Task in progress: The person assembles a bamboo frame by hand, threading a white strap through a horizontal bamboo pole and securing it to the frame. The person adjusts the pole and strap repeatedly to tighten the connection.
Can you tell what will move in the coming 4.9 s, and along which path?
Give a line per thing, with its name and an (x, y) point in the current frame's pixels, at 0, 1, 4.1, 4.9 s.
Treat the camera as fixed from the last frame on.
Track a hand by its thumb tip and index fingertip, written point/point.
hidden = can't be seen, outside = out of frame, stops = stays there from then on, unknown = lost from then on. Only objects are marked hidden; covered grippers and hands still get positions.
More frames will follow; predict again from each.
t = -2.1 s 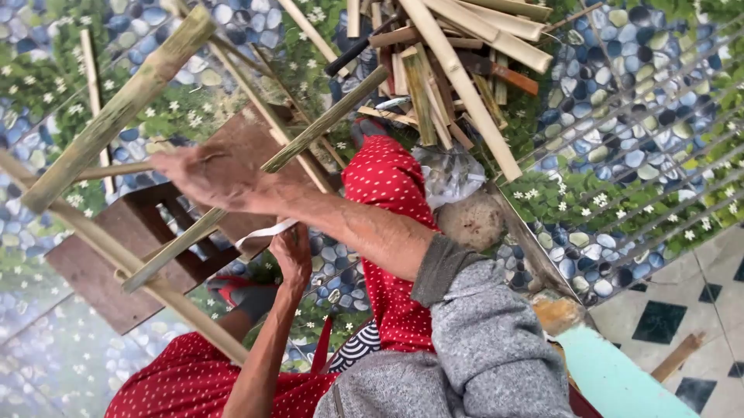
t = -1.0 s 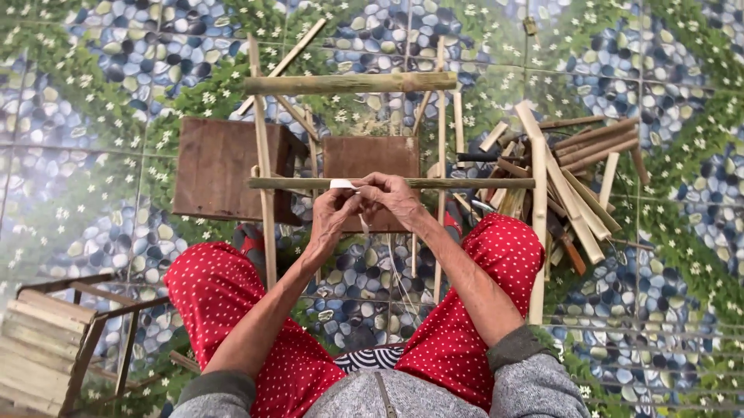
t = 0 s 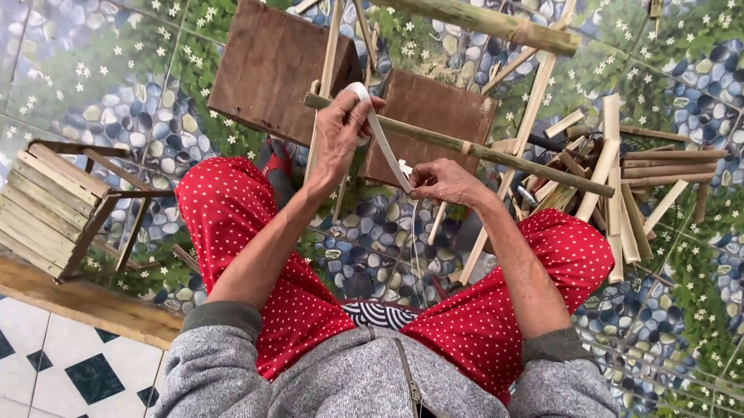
white strap: (381, 139) (353, 123) (606, 156) (606, 156)
left hand: (369, 98)/(383, 101) (308, 66)/(311, 70) (369, 94)/(371, 97) (348, 78)/(353, 79)
right hand: (411, 195)/(412, 191) (406, 179)/(408, 180) unknown

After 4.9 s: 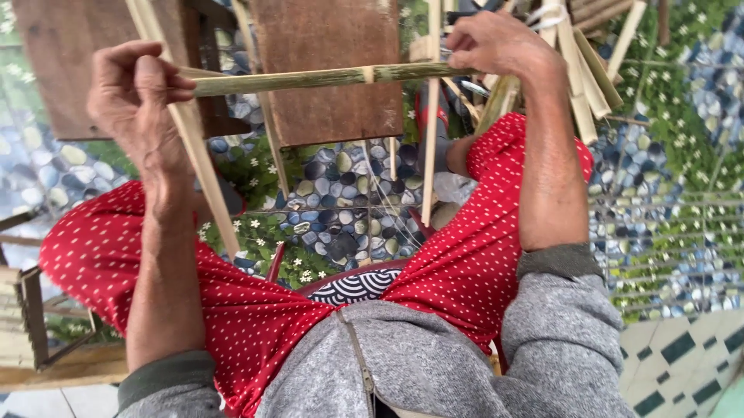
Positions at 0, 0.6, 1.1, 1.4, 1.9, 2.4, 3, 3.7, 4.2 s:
bamboo frame: (302, 46) (302, 46) (302, 46) (302, 46) (305, 28) stops
left hand: (143, 54)/(154, 50) (148, 42)/(155, 35) outside outside outside outside outside outside outside
right hand: (449, 58)/(448, 51) (456, 2)/outside outside outside outside outside outside outside outside

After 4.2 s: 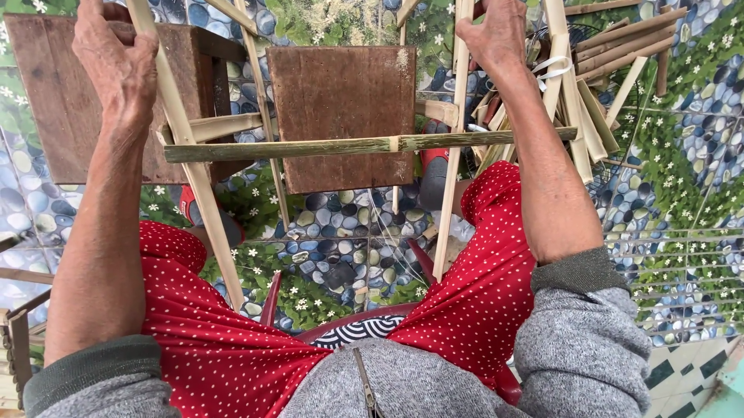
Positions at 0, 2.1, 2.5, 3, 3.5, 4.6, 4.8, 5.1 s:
bamboo frame: (316, 84) (322, 95) stops
left hand: (136, 32)/(119, 9) (141, 89)/(122, 33) (122, 125)/(123, 107) (156, 147)/(147, 140) (157, 145)/(155, 137) (156, 144)/(163, 137) stops
right hand: (468, 26)/(477, 12) (456, 9)/outside (394, 106)/(394, 91) (354, 158)/(342, 126) (356, 148)/(331, 134) (342, 132)/(338, 129) (360, 127)/(343, 134) (363, 125)/(344, 135)

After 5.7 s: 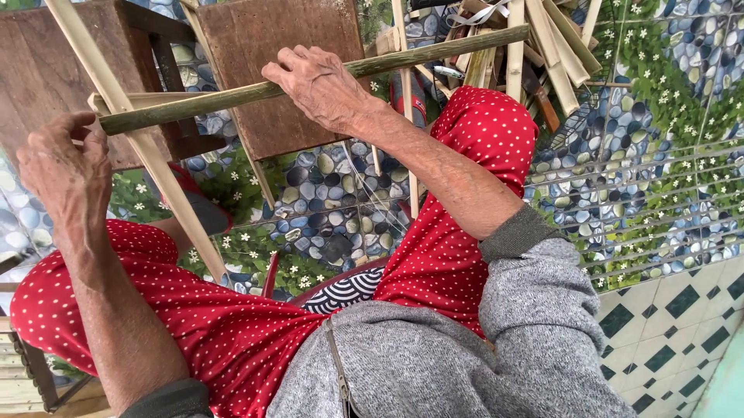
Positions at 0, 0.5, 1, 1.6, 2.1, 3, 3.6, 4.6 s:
left hand: (95, 122)/(92, 113) (56, 107)/(49, 84) (37, 101)/(38, 84) (55, 97)/(59, 97) (58, 94)/(62, 95) (56, 81)/(62, 126) (53, 82)/(62, 119) (52, 94)/(61, 77)
right hand: (291, 71)/(273, 71) (285, 82)/(267, 77) (284, 98)/(262, 76) stops

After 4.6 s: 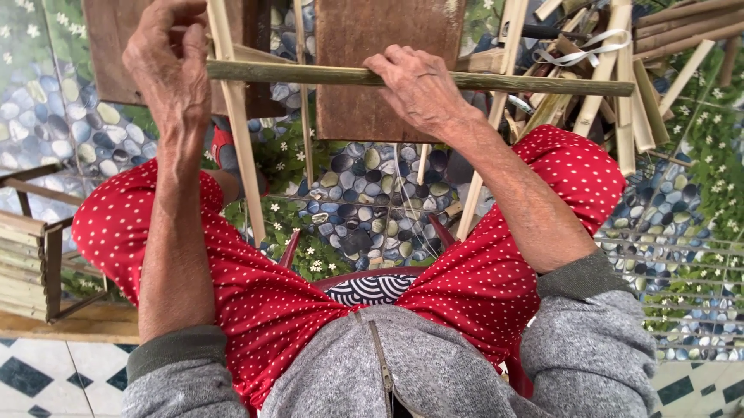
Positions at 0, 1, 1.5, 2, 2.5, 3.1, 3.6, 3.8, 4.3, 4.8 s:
thin green bamboo pole: (421, 79) (428, 78) (433, 79) stops
left hand: (188, 23)/(203, 9) (202, 22)/(210, 8) (206, 23)/(216, 6) (209, 24)/(220, 7) (208, 25)/(219, 7) (211, 25)/(223, 7) (216, 25)/(230, 8) (224, 27)/(234, 12) stops

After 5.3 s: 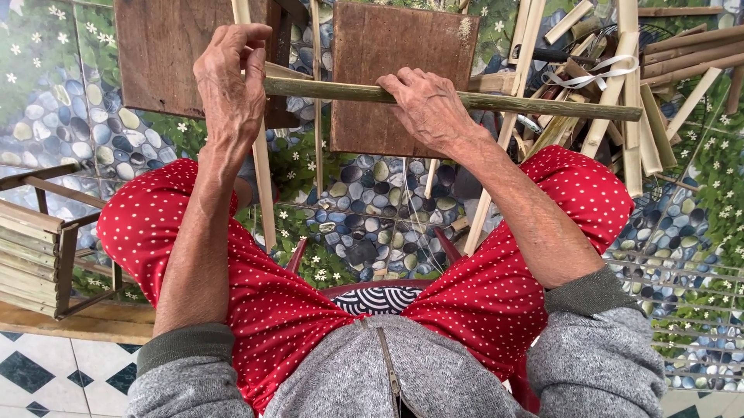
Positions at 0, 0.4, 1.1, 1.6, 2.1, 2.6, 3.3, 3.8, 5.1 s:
thin green bamboo pole: (451, 99) (452, 99) (452, 100) (450, 99) (446, 99) (439, 106) (435, 116) stops
bamboo frame: (388, 51) (388, 51) (388, 51) (388, 51) (387, 64) (383, 69) (386, 74) stops
left hand: (258, 46)/(269, 32) (257, 42)/(268, 30) (258, 45)/(271, 31) (257, 43)/(267, 30) (240, 36)/(251, 38) (229, 30)/(238, 44) (237, 34)/(214, 71) (234, 36)/(209, 72) (237, 37)/(212, 66)
right hand: (392, 105)/(383, 85) (392, 104)/(383, 84) (391, 106)/(383, 84) (391, 104)/(382, 85) (381, 93)/(384, 90) (378, 100)/(379, 99) (377, 110)/(376, 107) stops

